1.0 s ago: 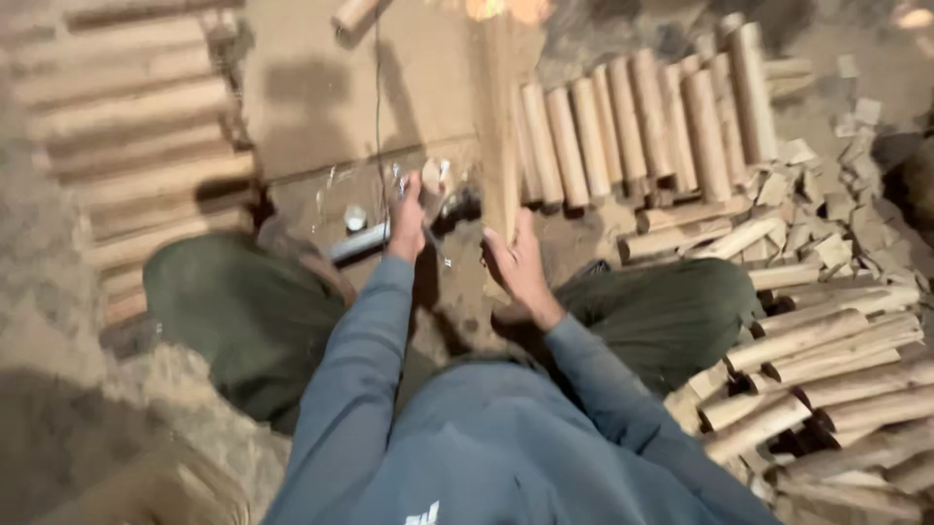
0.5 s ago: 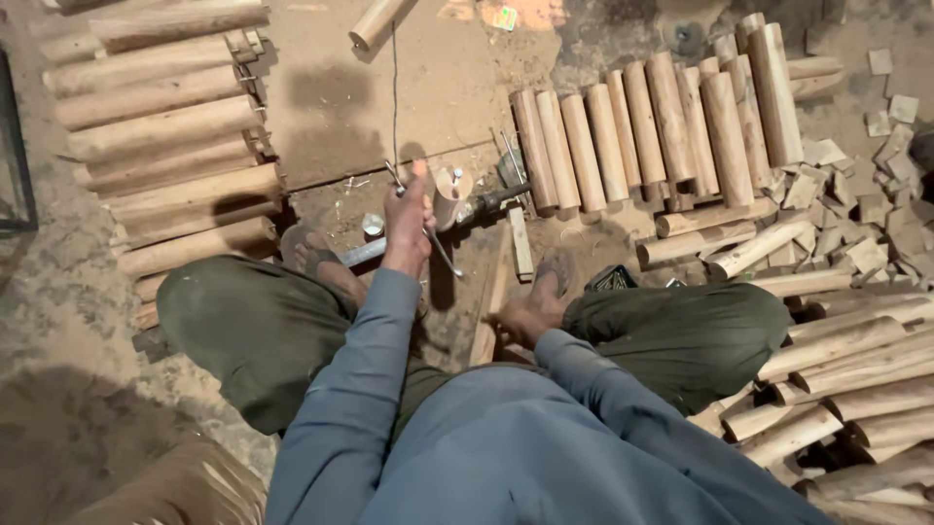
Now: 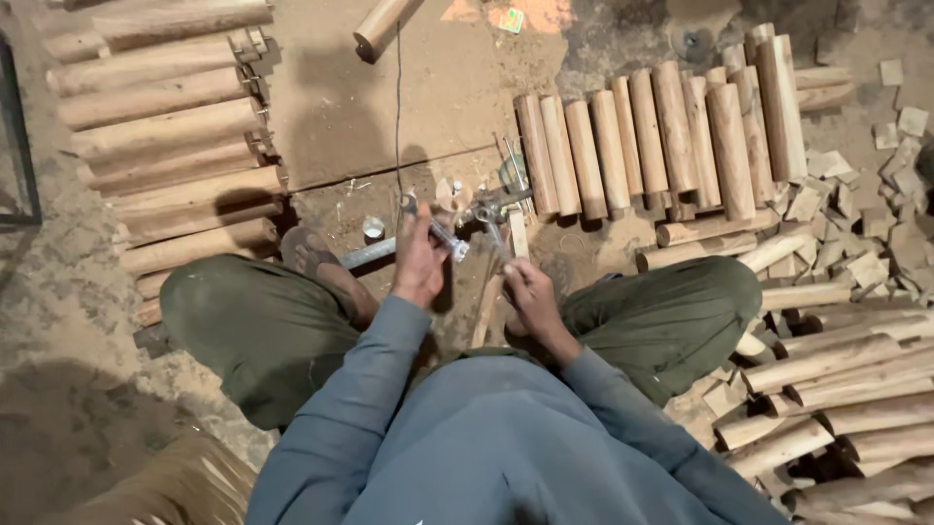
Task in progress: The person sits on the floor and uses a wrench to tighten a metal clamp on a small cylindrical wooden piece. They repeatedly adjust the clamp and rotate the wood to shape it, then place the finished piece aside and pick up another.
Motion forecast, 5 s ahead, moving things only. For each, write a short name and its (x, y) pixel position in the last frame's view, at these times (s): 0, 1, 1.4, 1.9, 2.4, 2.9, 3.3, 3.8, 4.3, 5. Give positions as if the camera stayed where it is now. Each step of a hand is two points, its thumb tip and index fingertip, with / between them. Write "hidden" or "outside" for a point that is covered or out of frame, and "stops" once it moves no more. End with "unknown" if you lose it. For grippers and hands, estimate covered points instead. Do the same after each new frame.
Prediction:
short open-end wrench: (436, 229) (465, 230) (477, 231) (478, 231) (475, 229) (475, 231) (482, 224) (488, 222) (488, 209) (437, 184)
long ring wrench: (499, 242) (496, 177) (496, 192) (497, 188) (494, 203) (497, 207) (498, 213) (498, 224) (502, 210) (471, 210)
left hand: (431, 214)/(439, 211) (466, 213)/(454, 186) (478, 208)/(462, 186) (477, 208)/(461, 185) (463, 198)/(461, 195) (487, 198)/(496, 203) (497, 192)/(504, 208) (497, 197)/(499, 220) (493, 192)/(505, 219) (479, 196)/(448, 175)
right hand: (504, 269)/(499, 276) (511, 184)/(508, 178) (507, 197)/(506, 193) (504, 189)/(502, 185) (530, 226)/(503, 201) (540, 232)/(516, 212) (529, 224)/(530, 225) (524, 239)/(529, 243) (528, 229)/(531, 228) (464, 282)/(453, 282)

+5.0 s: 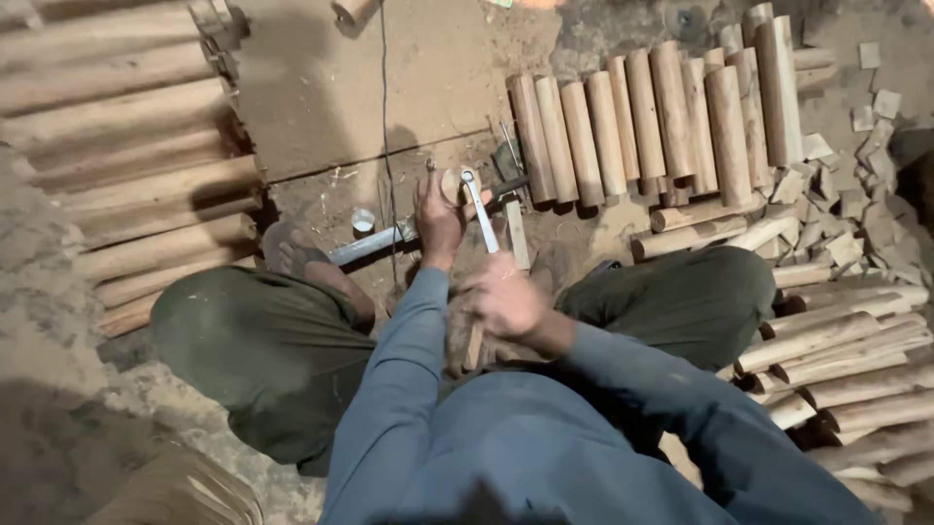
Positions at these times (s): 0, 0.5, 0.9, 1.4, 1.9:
long ring wrench: (483, 219) (486, 141) (444, 224) (530, 199) (466, 137)
left hand: (475, 193)/(443, 169) (482, 203)/(447, 181) (481, 204)/(456, 183) (483, 206)/(451, 180) (492, 207)/(459, 184)
right hand: (474, 297)/(465, 299) (462, 57)/(451, 52) (375, 280)/(330, 274) (574, 189)/(555, 169) (409, 60)/(396, 56)

